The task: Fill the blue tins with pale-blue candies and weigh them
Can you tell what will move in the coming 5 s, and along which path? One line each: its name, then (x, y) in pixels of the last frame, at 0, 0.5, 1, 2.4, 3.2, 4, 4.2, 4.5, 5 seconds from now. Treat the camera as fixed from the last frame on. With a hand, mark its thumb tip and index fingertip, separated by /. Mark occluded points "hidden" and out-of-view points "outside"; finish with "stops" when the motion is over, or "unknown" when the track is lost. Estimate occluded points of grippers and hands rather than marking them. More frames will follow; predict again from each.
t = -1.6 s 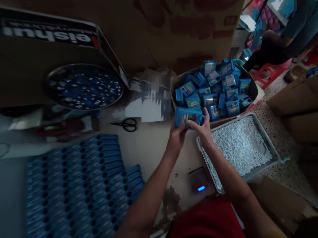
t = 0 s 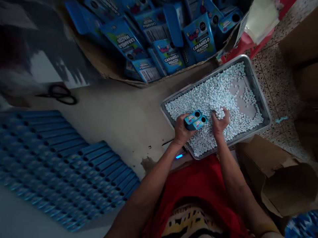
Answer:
blue candy tin: (192, 118) (186, 117) (189, 116) (190, 117) (189, 114) (194, 126) (192, 125) (186, 125) (200, 114)
blue candy tin: (198, 124) (188, 123) (190, 122) (191, 126) (192, 123) (198, 134) (196, 131) (196, 128) (196, 128)
left hand: (197, 127)/(188, 116) (192, 126)/(183, 112) (194, 122)/(185, 111) (194, 128)/(192, 112) (192, 125)/(188, 110) (201, 147)/(193, 119) (197, 135)/(194, 120) (190, 135)/(189, 120) (205, 119)/(203, 107)
right hand: (212, 111)/(218, 108) (213, 108)/(203, 114) (200, 113)/(187, 115) (222, 112)/(210, 115) (213, 106)/(212, 106) (203, 104)/(207, 92) (198, 103)/(201, 96) (216, 100)/(217, 103) (244, 93)/(233, 102)

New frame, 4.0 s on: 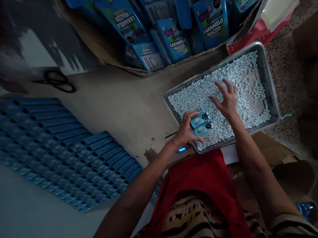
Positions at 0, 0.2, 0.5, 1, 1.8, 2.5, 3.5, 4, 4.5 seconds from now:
blue candy tin: (199, 120) (197, 120) (191, 120) (207, 108) (206, 105) (189, 104) (196, 110) (166, 103) (142, 108)
blue candy tin: (203, 129) (202, 126) (201, 122) stops
left hand: (206, 142)/(198, 113) (202, 130)/(199, 114) (194, 129)/(193, 114) (210, 114)/(209, 101) (209, 107)/(210, 99) (192, 108)/(188, 98) (200, 114)/(198, 104) (169, 107)/(158, 101) (181, 123)/(158, 108)
right hand: (209, 97)/(213, 85) (202, 96)/(206, 89) (223, 94)/(223, 97) (259, 88)/(244, 98) (251, 99)/(227, 98) (209, 110)/(210, 105) (237, 87)/(218, 106) (242, 93)/(237, 106) (240, 97)/(232, 113)

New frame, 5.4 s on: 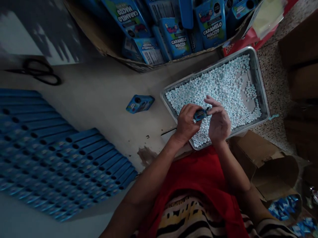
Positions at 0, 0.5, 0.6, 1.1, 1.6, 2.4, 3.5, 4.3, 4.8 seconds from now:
blue candy tin: (200, 114) (182, 111) (181, 112) (183, 117) (182, 117) (153, 123) (128, 118) stops
blue candy tin: hidden hidden hidden hidden hidden hidden hidden outside (171, 79)
blue candy tin: hidden hidden hidden hidden hidden hidden hidden (157, 17) (151, 92)
left hand: (198, 116)/(201, 110) (185, 116)/(180, 108) (185, 117)/(180, 108) (186, 119)/(185, 112) (181, 119)/(181, 113) (157, 126)/(148, 122) (147, 48)/(144, 35) (171, 39)/(138, 4) (129, 74)/(157, 69)
right hand: (229, 110)/(211, 114) (206, 101)/(208, 99) (210, 95)/(213, 98) (207, 101)/(201, 116) (226, 103)/(218, 106) (216, 108)/(219, 105) (184, 19)/(172, 15) (188, 32)/outside (168, 79)/(173, 71)

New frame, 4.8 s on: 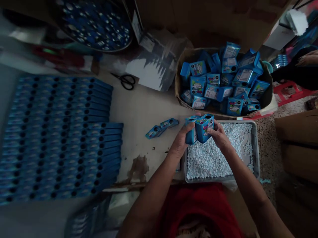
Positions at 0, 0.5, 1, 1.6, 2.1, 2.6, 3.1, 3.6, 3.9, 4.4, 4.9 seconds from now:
blue candy tin: (205, 127) (188, 138) (189, 159) (191, 150) (198, 145) (201, 146) (194, 144) (209, 140) (199, 146) (202, 152) (197, 145)
blue candy tin: (192, 130) (184, 144) (191, 166) (197, 154) (203, 150) (205, 152) (199, 149) (214, 146) (202, 152) (203, 157) (199, 151)
left hand: (192, 121)/(199, 118) (189, 145)/(177, 139) (195, 171)/(186, 158) (203, 154)/(189, 150) (208, 152)/(195, 144) (210, 155)/(200, 143) (206, 150)/(192, 141) (219, 147)/(204, 140) (208, 156)/(197, 142) (207, 160)/(203, 148) (203, 154)/(196, 141)
right hand: (205, 128)/(206, 122) (183, 158)/(189, 134) (194, 178)/(192, 155) (206, 134)/(205, 128) (219, 137)/(218, 141) (221, 146)/(214, 151) (237, 152)/(235, 146) unknown

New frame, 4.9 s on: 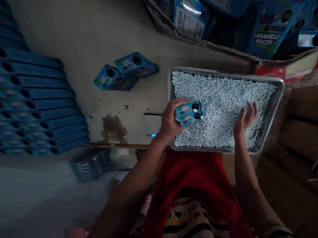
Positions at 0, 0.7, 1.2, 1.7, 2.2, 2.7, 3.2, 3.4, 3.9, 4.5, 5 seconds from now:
blue candy tin: (188, 109) (206, 106) (195, 114) (189, 113) (192, 118) (191, 115) (205, 103) (208, 99) (189, 96) (177, 101) (185, 109)
blue candy tin: (190, 119) (205, 116) (195, 123) (188, 121) (192, 126) (195, 123) (191, 122) stops
left hand: (197, 123)/(187, 103) (209, 125)/(202, 102) (198, 125)/(193, 108) (195, 123)/(190, 107) (194, 127)/(189, 111) (194, 121)/(188, 111) (205, 111)/(200, 97) (209, 108)/(205, 96) (189, 105)/(187, 93) (183, 108)/(178, 97) (190, 114)/(187, 102)
right hand: (244, 109)/(246, 102) (225, 103)/(223, 104) (227, 117)/(216, 121) (213, 135)/(194, 121) (211, 99)/(214, 93) (220, 97)/(220, 99) (268, 91)/(239, 105) (255, 88)/(230, 105) (232, 98)/(229, 102) (219, 109)/(220, 110) (231, 97)/(228, 108)

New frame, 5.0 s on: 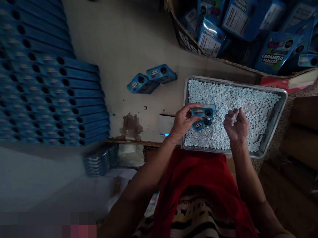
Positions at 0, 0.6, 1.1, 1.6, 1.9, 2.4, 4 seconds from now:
blue candy tin: (202, 112) (203, 109) (168, 99) (160, 95) stops
blue candy tin: (202, 124) (202, 124) (202, 124) (202, 123) (202, 124) (193, 118) (117, 122)
left hand: (203, 117)/(200, 107) (210, 114)/(204, 104) (173, 102)/(163, 94) (206, 132)/(194, 116) (205, 125)/(203, 118) (197, 122)/(192, 114) (124, 127)/(101, 122)
right hand: (240, 104)/(236, 113) (231, 89)/(219, 105) (228, 110)/(231, 115) (227, 111)/(221, 120) (212, 120)/(207, 127) (213, 115)/(213, 113) (239, 77)/(238, 76)

